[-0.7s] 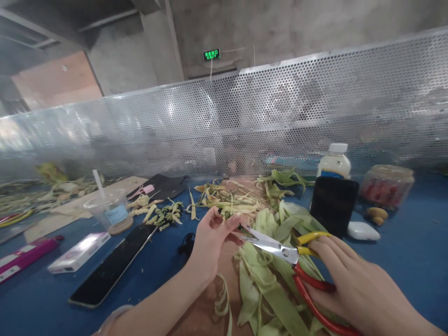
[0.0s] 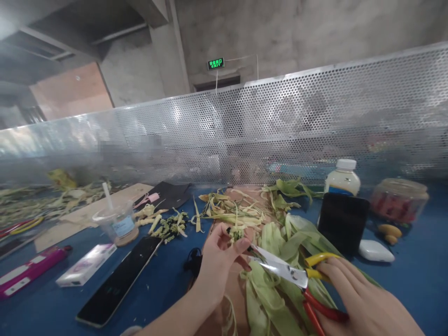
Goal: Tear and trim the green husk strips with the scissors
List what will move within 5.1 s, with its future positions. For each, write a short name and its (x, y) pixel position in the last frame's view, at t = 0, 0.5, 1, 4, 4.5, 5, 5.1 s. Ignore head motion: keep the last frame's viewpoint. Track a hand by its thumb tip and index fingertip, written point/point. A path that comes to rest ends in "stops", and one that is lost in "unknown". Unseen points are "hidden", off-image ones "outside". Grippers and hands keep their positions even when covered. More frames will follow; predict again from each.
scissors with red and yellow handles: (302, 279) (300, 278) (301, 275) (303, 274) (302, 274) (308, 263) (308, 259)
right hand: (317, 297)/(314, 270) (315, 296)/(316, 273) (316, 292)/(317, 273) (320, 299)/(318, 277) (319, 300)/(319, 279) (324, 288)/(321, 267) (325, 285)/(325, 267)

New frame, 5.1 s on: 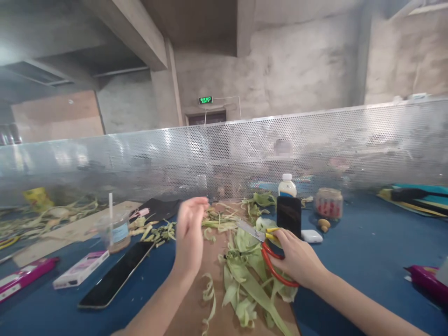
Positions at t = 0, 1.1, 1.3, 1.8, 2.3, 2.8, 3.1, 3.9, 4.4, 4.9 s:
scissors with red and yellow handles: (263, 237) (270, 229) (270, 229) (270, 237) (268, 241) (268, 241) (267, 242) stops
small woven husk piece: hidden (235, 227) (232, 234) (228, 230) (229, 228) (229, 228) (228, 224) stops
left hand: (199, 212)/(202, 205) (232, 233)/(232, 232) (231, 227)/(232, 228) (233, 233)/(234, 229) (230, 232)/(233, 225) (231, 233)/(235, 227) (231, 231)/(226, 217) stops
right hand: (272, 251)/(273, 241) (277, 243)/(279, 233) (275, 244)/(278, 234) (274, 253)/(274, 241) (275, 257)/(274, 241) stops

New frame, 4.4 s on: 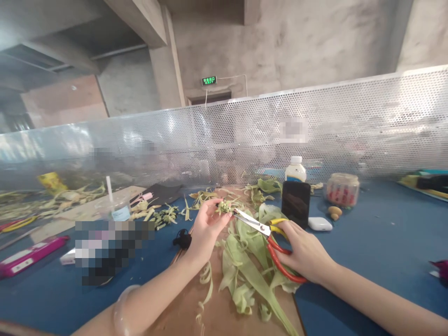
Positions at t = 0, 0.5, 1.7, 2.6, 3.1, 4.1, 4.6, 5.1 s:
scissors with red and yellow handles: (268, 231) (268, 232) (270, 247) (274, 251) (269, 250) stops
small woven husk piece: (225, 207) (226, 208) (233, 219) (232, 225) (232, 223) (232, 224) (232, 224) (234, 228)
left hand: (229, 215)/(222, 203) (229, 215)/(222, 203) (232, 224)/(234, 210) (231, 229)/(235, 215) (231, 225)/(231, 220) (231, 226)/(227, 225) (231, 229)/(227, 228) (231, 233)/(231, 228)
right hand: (277, 247)/(274, 231) (278, 247)/(275, 232) (277, 257)/(277, 243) (282, 258)/(278, 242) (279, 258)/(274, 242) (277, 258)/(276, 246) (276, 256)/(277, 246) (277, 257)/(279, 249)

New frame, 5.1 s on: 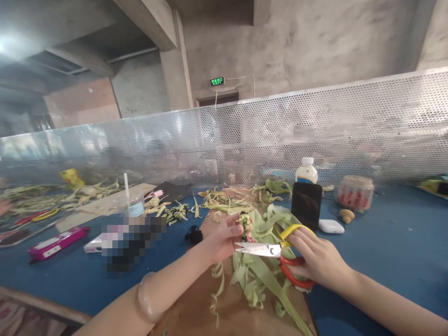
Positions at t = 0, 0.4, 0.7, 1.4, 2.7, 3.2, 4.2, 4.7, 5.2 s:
scissors with red and yellow handles: (279, 250) (279, 251) (279, 251) (288, 297) (281, 236) (277, 235) stops
small woven husk piece: (246, 225) (246, 226) (247, 225) (247, 226) (237, 212) (232, 210) (234, 213) stops
left hand: (244, 230)/(243, 224) (246, 232)/(247, 225) (247, 232)/(247, 224) (244, 230)/(246, 226) (232, 208)/(235, 203) (231, 208)/(227, 210) (231, 209)/(226, 213) (233, 210)/(229, 213) (234, 212)/(230, 213)
right hand: (288, 255)/(290, 247) (290, 256)/(289, 246) (288, 255)/(288, 247) (302, 287)/(292, 271) (288, 247)/(287, 232) stops

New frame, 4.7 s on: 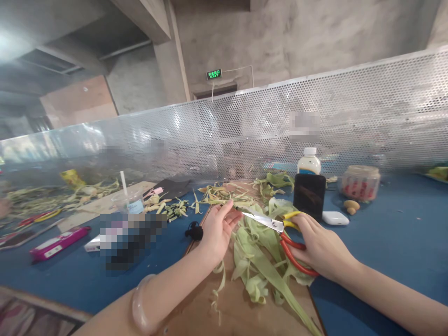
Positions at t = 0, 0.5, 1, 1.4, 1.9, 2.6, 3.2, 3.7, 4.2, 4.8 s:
scissors with red and yellow handles: (281, 226) (280, 227) (278, 228) (278, 226) (278, 228) (278, 229) (281, 272) (285, 242) (292, 222) (283, 233)
small woven husk piece: (234, 208) (236, 209) (235, 209) (236, 209) (236, 211) (237, 212) (244, 220) (249, 234) (242, 223) (249, 233)
left hand: (232, 205)/(228, 208) (233, 206)/(230, 208) (232, 206)/(228, 209) (232, 207)/(227, 210) (233, 206)/(229, 210) (236, 208)/(231, 210) (240, 209)/(242, 210) (254, 225)/(257, 227) (245, 213)/(244, 217) (258, 233)/(259, 234)
right hand: (289, 240)/(290, 226) (289, 240)/(290, 227) (287, 242)/(290, 231) (289, 240)/(290, 228) (287, 241)/(291, 231) (287, 242)/(290, 230) (291, 269)/(290, 252) (294, 244)/(289, 229) (300, 232)/(299, 221) (270, 284)/(269, 290)

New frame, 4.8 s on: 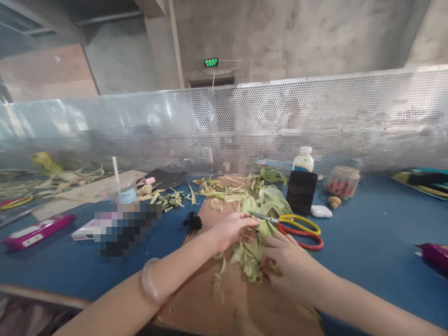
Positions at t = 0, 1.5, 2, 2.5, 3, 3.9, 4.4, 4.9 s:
small woven husk piece: (249, 222) (236, 212) (242, 218) (227, 196) (217, 194) (215, 196) (216, 198) (210, 195)
pile of wide green husks: (260, 235) (260, 235) (260, 235) (257, 232) (259, 217) (258, 231) stops
left hand: (258, 222)/(257, 223) (240, 202)/(240, 205) (248, 212)/(246, 212) (228, 189)/(228, 190) (216, 185)/(216, 188) (215, 187)/(215, 190) (216, 187)/(216, 190) (212, 186)/(211, 190)
right hand: (266, 266)/(265, 271) (256, 266)/(262, 270) (273, 257)/(274, 267) (252, 282)/(239, 260) (249, 228)/(239, 223) (236, 254)/(220, 243) outside/(225, 313) outside/(177, 323)

